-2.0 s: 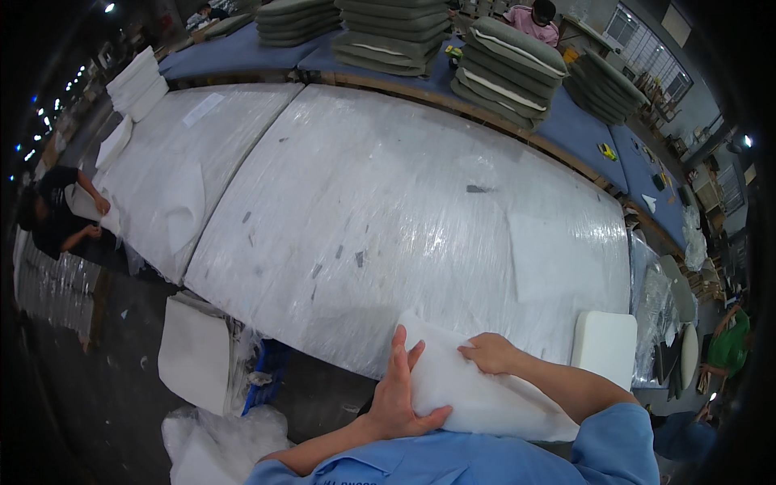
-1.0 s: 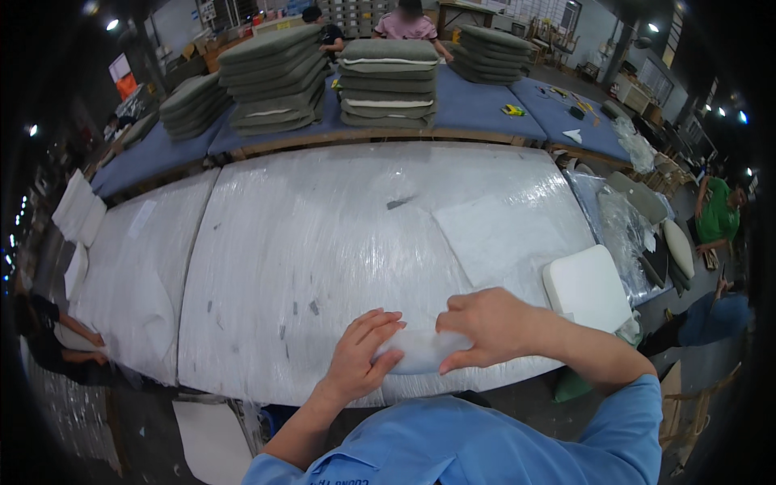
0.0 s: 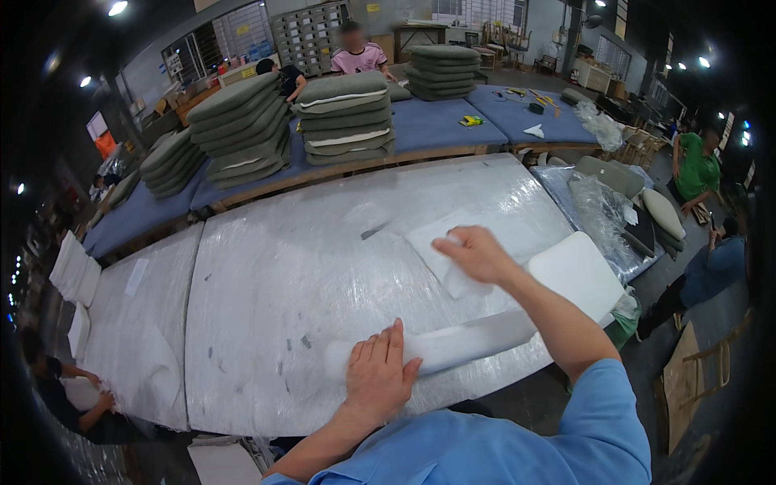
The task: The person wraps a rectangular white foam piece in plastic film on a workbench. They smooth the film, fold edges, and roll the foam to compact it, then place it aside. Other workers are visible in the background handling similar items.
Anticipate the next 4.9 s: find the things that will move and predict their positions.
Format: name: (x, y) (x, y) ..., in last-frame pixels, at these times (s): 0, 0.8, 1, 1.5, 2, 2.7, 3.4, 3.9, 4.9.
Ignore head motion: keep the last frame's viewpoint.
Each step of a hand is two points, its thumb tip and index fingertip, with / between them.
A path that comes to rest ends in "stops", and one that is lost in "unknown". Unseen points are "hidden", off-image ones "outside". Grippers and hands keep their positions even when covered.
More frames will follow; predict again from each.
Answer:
white foam cushion with thin white wrapping: (443, 347) (456, 337) (454, 335) (444, 339) (452, 335) (451, 350) (444, 353) (448, 350) (449, 360)
left hand: (418, 360)/(397, 322) (400, 330)/(392, 337) (401, 330)/(391, 329) (470, 311)/(457, 321) (477, 315)/(456, 299) (496, 334)/(457, 313) (450, 341)/(444, 331) (438, 344)/(438, 340) (432, 352)/(401, 326)
right hand: (434, 245)/(450, 253) (499, 277)/(491, 265) (496, 310)/(497, 302) (491, 285)/(497, 288) (486, 308)/(492, 309) (476, 325)/(473, 323) (467, 338)/(461, 330) (475, 333)/(467, 327) (434, 346)/(435, 342)

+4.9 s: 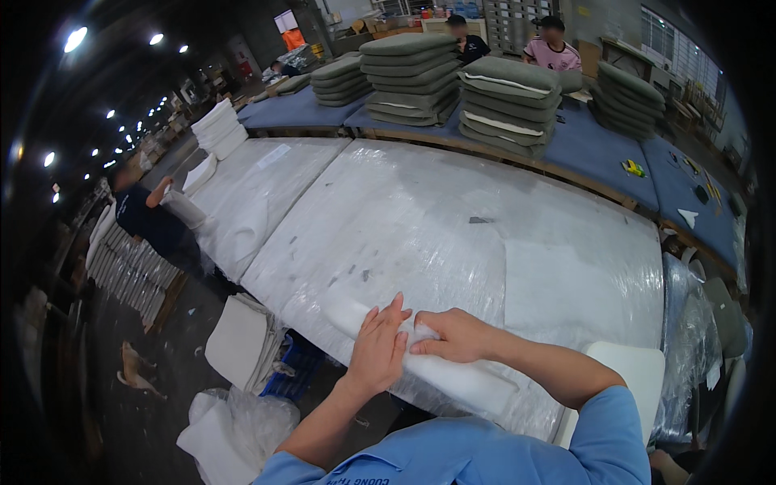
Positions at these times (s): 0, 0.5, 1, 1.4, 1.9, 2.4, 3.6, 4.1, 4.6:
white foam cushion with thin white wrapping: (418, 359) (427, 358) (426, 357) (419, 355) (411, 353) (400, 350) (396, 354) (405, 359) (407, 368)
left hand: (409, 339)/(402, 300) (377, 322)/(378, 309) (372, 301)/(368, 305) (358, 297)/(360, 296) (354, 294)/(364, 276) (357, 306)/(363, 272) (371, 337)/(349, 284) (367, 336)/(352, 290) (356, 358)/(347, 305)
right hand: (418, 338)/(427, 337) (415, 319)/(419, 326) (398, 320)/(407, 320) (384, 316)/(398, 318) (376, 307)/(390, 316) (369, 308)/(384, 318) (344, 307)/(364, 314) (364, 302)/(377, 321) (378, 312)/(392, 321)

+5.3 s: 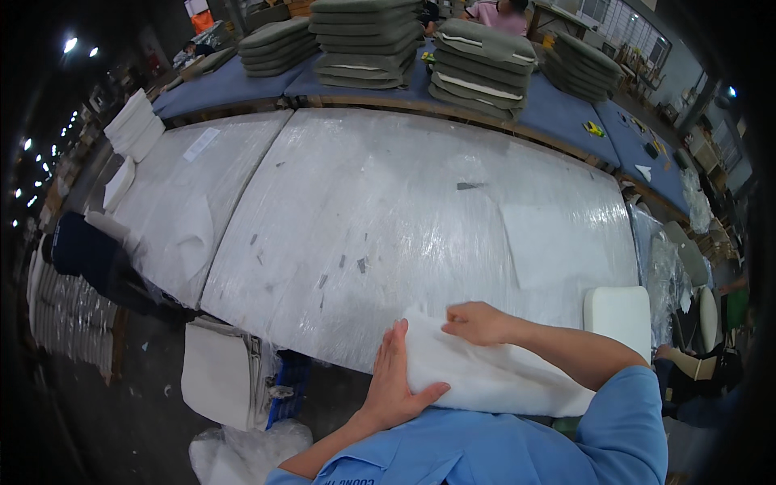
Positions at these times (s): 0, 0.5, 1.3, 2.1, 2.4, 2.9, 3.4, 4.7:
white foam cushion with thin white wrapping: (487, 372) (495, 371) (495, 372) (503, 370) (499, 367) (476, 369) (468, 256) (477, 327)
left hand: (443, 387)/(395, 325) (434, 385)/(399, 327) (438, 376)/(400, 319) (435, 374)/(394, 318) (422, 368)/(400, 311) (421, 357)/(438, 341) (459, 269)/(460, 250) (478, 359)/(432, 311)
right hand: (444, 329)/(450, 327) (475, 319)/(477, 315) (481, 347)/(482, 344) (533, 332)/(530, 328) (515, 338)/(513, 335) (435, 325)/(435, 320) (496, 275)/(491, 244) (489, 315)/(475, 301)

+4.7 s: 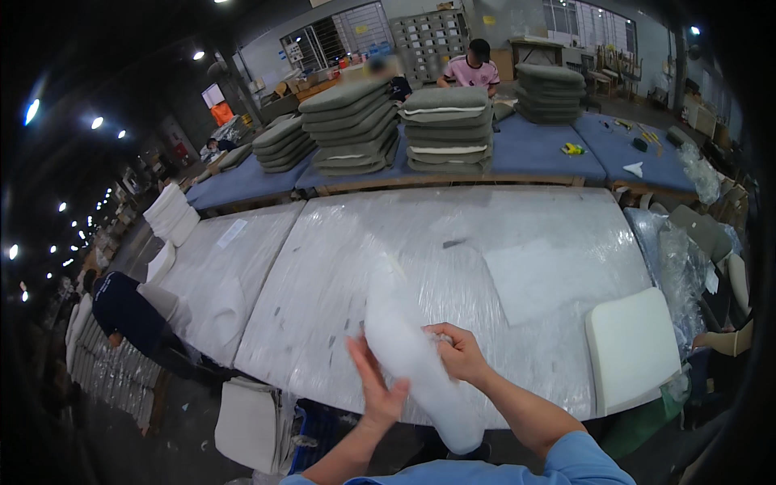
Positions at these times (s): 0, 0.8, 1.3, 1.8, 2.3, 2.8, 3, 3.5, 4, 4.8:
white foam cushion with thin white wrapping: (415, 352) (444, 374) (424, 370) (422, 375) (430, 380) (426, 373) (435, 376) (424, 374) (450, 366) (483, 379)
left hand: (402, 372)/(359, 335) (462, 402)/(421, 350) (432, 395)/(403, 357) (430, 410)/(418, 372) (441, 405)/(417, 364) (425, 401)/(406, 362) (431, 399)/(412, 359) (417, 394)/(396, 355) (490, 408)/(461, 369) (490, 408)/(502, 360)
right hand: (437, 345)/(423, 334) (441, 387)/(445, 390) (427, 382)/(423, 390) (445, 383)/(443, 387) (432, 381)/(434, 393) (450, 380)/(447, 382) (453, 358)/(442, 351) (441, 372)/(437, 366) (460, 350)/(451, 343) (527, 388)/(516, 389)

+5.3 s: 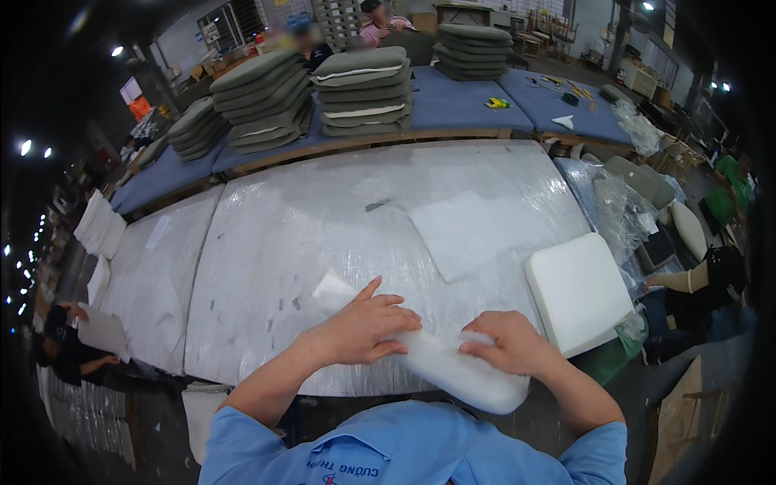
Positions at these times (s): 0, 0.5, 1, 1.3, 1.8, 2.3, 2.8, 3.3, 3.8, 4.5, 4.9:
white foam cushion with thin white wrapping: (427, 349) (421, 357) (413, 349) (410, 348) (410, 353) (416, 358) (422, 356) (421, 351) (424, 352) (418, 354) (412, 357)
left hand: (404, 349)/(415, 329) (420, 341)/(414, 336) (376, 321)/(383, 297) (352, 319)/(360, 299) (364, 302)/(366, 304) (359, 300)/(362, 300) (365, 291)/(367, 294) (348, 287)/(351, 279) (381, 327)/(386, 308) (372, 345)/(372, 315) (388, 342)/(380, 305)
right hand: (466, 351)/(469, 341) (457, 359)/(469, 359) (425, 350)/(442, 346) (426, 345)/(445, 343) (418, 308)/(430, 301) (383, 319)/(394, 323) (416, 310)/(419, 301) (398, 332)/(413, 326) (400, 312)/(415, 316) (392, 324)/(401, 327) (396, 323)/(395, 333)

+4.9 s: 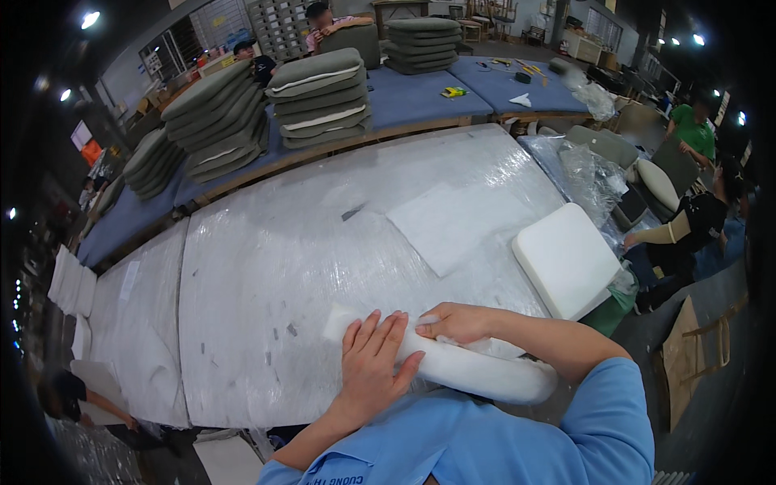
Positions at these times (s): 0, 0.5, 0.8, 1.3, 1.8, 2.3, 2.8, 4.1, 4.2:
left hand: (418, 354)/(401, 317) (415, 354)/(388, 296) (386, 346)/(351, 295) (358, 353)/(349, 296) (363, 330)/(353, 309) (359, 327)/(353, 319) (357, 324)/(352, 321) (406, 339)/(405, 333) (406, 339)/(405, 334)
right hand: (416, 331)/(414, 341) (400, 315)/(405, 318) (404, 322)/(409, 322) (352, 311)/(360, 313) (370, 313)/(378, 318) (377, 327)/(383, 327) (379, 328)/(380, 322) (460, 356)/(465, 344) (458, 353)/(464, 340)

